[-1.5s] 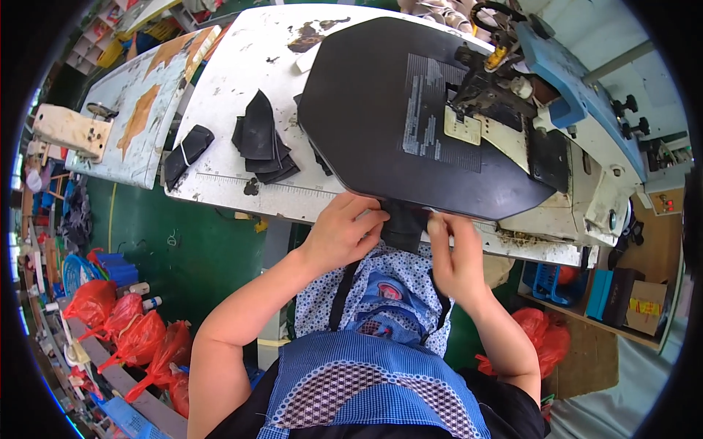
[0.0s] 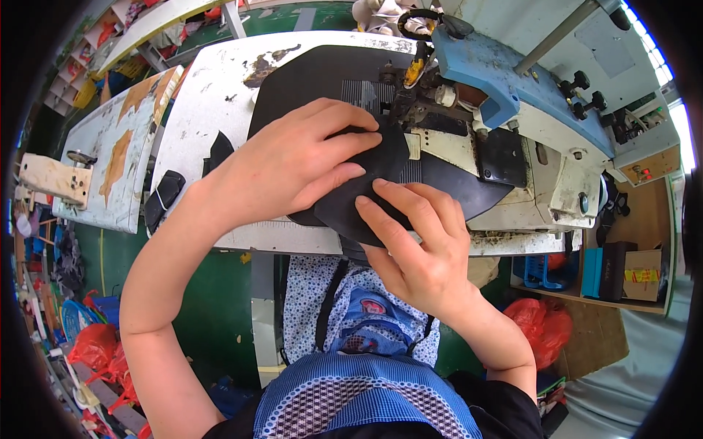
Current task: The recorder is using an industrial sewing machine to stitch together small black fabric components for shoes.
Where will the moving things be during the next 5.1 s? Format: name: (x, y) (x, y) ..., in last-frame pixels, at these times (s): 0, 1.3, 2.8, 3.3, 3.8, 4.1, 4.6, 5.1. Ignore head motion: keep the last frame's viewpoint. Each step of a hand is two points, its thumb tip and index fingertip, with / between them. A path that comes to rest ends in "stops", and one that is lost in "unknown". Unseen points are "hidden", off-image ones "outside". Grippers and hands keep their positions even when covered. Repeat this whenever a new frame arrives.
black fabric shoe piece: (360, 189) (369, 127) (223, 162) stops
black fabric shoe piece: hidden (365, 246) (353, 236) (430, 177) (372, 208) (379, 179) (368, 177) (363, 164)
left hand: (349, 170)/(373, 142) (359, 150)/(374, 113) (354, 279)/(362, 262) (375, 293)/(385, 274) (375, 211)/(382, 164) (370, 192)/(395, 154) (352, 179)/(382, 151) (346, 156)/(374, 143)
right hand: (380, 244)/(367, 204) (377, 206)/(391, 171) (371, 249)/(366, 237) (476, 232)/(475, 214) (406, 234)/(402, 217) (401, 233)/(399, 211) (383, 239)/(378, 210) (372, 212)/(367, 189)

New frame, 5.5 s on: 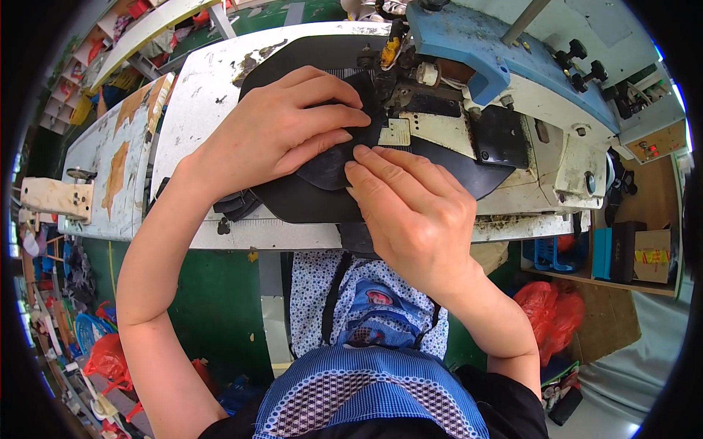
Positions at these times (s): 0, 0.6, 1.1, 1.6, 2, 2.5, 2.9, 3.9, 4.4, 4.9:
black fabric shoe piece: (349, 134) (345, 120) (339, 85) (213, 103) (208, 172) stops
black fabric shoe piece: hidden (359, 238) (359, 238) (359, 238) (369, 238) (370, 202) (355, 184) (331, 154) (335, 138) (349, 119)
left hand: (334, 136)/(358, 122) (351, 148)/(359, 106) (355, 100)/(352, 67) (204, 104)/(209, 90) (351, 268)/(357, 240) (359, 317)/(372, 278) (364, 175)/(369, 145) (334, 151)/(358, 127) (343, 151)/(358, 120) (352, 135)/(360, 94)
right hand: (368, 194)/(361, 166) (385, 186)/(381, 164) (378, 172)/(380, 148) (377, 260)/(373, 248) (380, 219)/(378, 216) (407, 248)/(393, 225) (376, 221)/(372, 202) (357, 225)/(338, 188) (365, 205)/(355, 183) (376, 200)/(381, 168)

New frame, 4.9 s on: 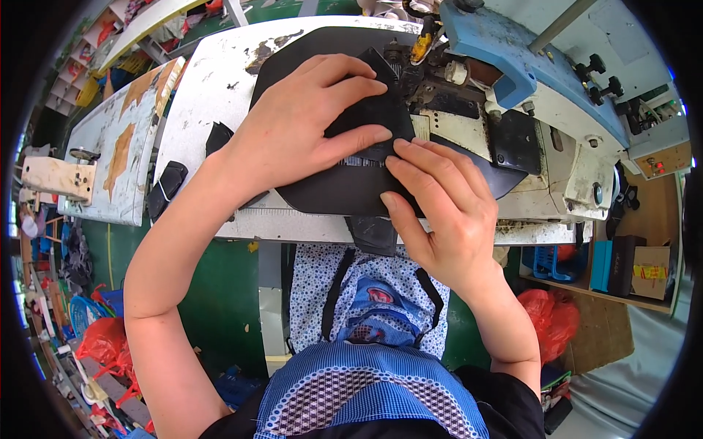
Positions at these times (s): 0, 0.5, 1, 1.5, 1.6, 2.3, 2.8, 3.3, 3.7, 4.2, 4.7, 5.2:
black fabric shoe piece: (371, 112) (356, 69) (228, 146) stops
black fabric shoe piece: (373, 234) (373, 234) (373, 234) (360, 232) (367, 230) (394, 257) (384, 181) (393, 168) (386, 170) (374, 143) (368, 106) (364, 88)
left hand: (369, 129)/(380, 89) (355, 82)/(358, 50) (226, 159)/(223, 143) (349, 251)/(344, 239) (355, 245)/(353, 234) (357, 252)/(354, 238) (359, 220)/(357, 179) (378, 165)/(390, 129) (370, 168)/(386, 129) (363, 158)/(378, 117) (350, 122)/(373, 104) (356, 107)/(367, 87)
right hand: (390, 197)/(398, 164) (388, 181)/(392, 149) (381, 243)/(379, 226) (382, 240)/(382, 230) (382, 244)/(380, 229) (454, 271)/(459, 268) (432, 226)/(423, 205) (430, 214)/(423, 193) (421, 223)/(414, 198) (396, 211)/(399, 176) (373, 202)/(385, 156) (367, 193)/(385, 142)

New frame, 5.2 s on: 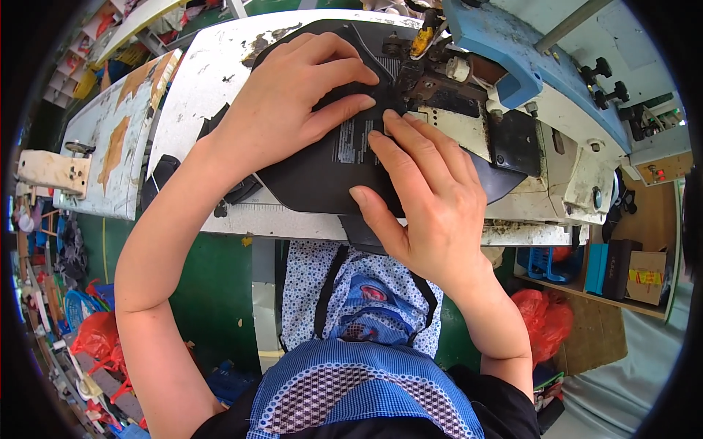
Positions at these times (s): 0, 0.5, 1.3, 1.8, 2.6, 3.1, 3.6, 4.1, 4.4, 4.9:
black fabric shoe piece: (362, 82) (252, 59) (216, 140) (216, 140) (216, 140) (216, 140) hidden hidden hidden hidden
black fabric shoe piece: (360, 232) (360, 232) (374, 215) (399, 165) (381, 155) (368, 114) (368, 85) (342, 55) (216, 139) (216, 141)
black fabric shoe piece: hidden hidden hidden hidden (358, 234) (358, 234) (358, 234) (358, 234) (358, 234) (337, 255)
left hand: (354, 101)/(367, 81) (241, 55)/(249, 42) (366, 286)/(380, 272) (400, 195)/(396, 137) (368, 159)/(383, 124) (354, 135)/(378, 99) (349, 107)/(364, 78) (337, 72)/(333, 47) (208, 125)/(215, 110) (361, 270)/(367, 239)
right hand: (363, 191)/(383, 139) (398, 258)/(402, 251) (439, 257)/(435, 241) (431, 208)/(423, 175) (402, 213)/(404, 174) (373, 200)/(385, 155) (356, 196)/(376, 141) (365, 189)/(377, 140) (393, 247)/(392, 235) (383, 263)/(382, 258)

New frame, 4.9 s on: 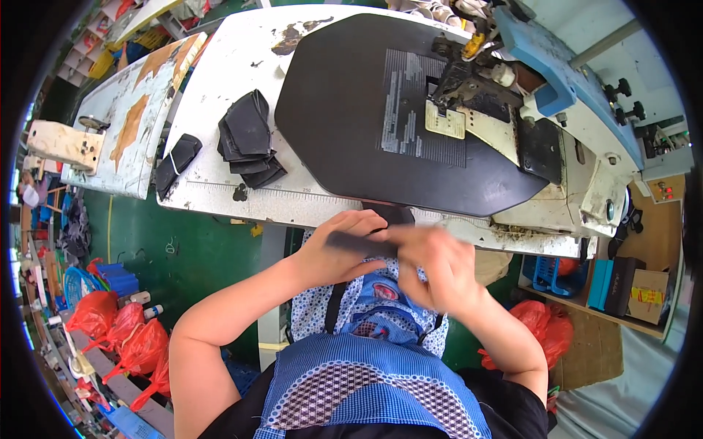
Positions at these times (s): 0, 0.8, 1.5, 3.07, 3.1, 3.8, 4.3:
black fabric shoe piece: (365, 244) (448, 155) (432, 151) (397, 52) (390, 48) (247, 117) (247, 117)
black fabric shoe piece: hidden (393, 224) (393, 224) (393, 224) (393, 224) (382, 225) (378, 221)
left hand: (377, 266)/(385, 234) (421, 163)/(423, 124) (395, 146)/(416, 116) (374, 72)/(386, 57) (371, 68)/(383, 53) (350, 262)/(361, 250) (356, 251)/(356, 243)
right hand: (403, 258)/(404, 252) (448, 199)/(445, 170) (431, 211)/(425, 171) (393, 186)/(412, 137) (395, 185)/(412, 139) (393, 232)/(391, 222) (389, 234)/(389, 223)

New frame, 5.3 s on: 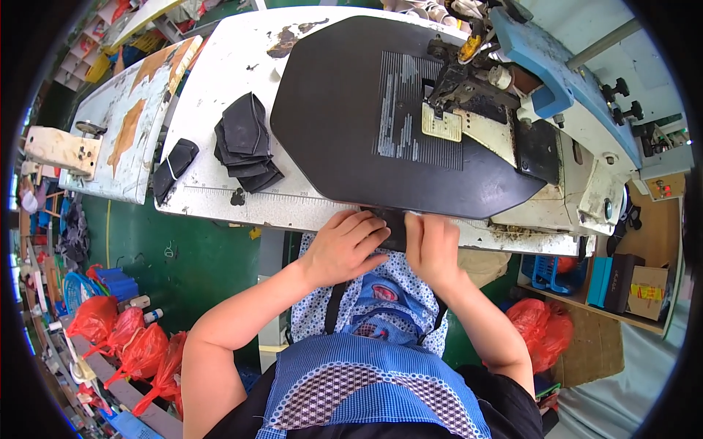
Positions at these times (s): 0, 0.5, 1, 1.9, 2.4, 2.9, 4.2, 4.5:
black fabric shoe piece: (393, 227) (421, 160) (433, 161) (407, 129) (412, 92) (401, 64) (248, 119) (248, 119)
black fabric shoe piece: hidden (398, 230) (398, 230) (398, 230) (398, 230) (398, 230) (419, 174) (435, 167)
left hand: (380, 258)/(383, 235) (387, 333)/(408, 307) (414, 170)/(423, 128) (389, 144)/(409, 106) (383, 109)/(406, 97) (381, 78)/(392, 63) (400, 307)/(420, 259) (429, 183)/(428, 129)
right hand: (413, 220)/(412, 217) (449, 221)/(443, 196) (441, 207)/(441, 183) (404, 222)/(420, 167) (381, 212)/(404, 142) (376, 213)/(403, 139) (461, 219)/(456, 185) (458, 209)/(455, 172)

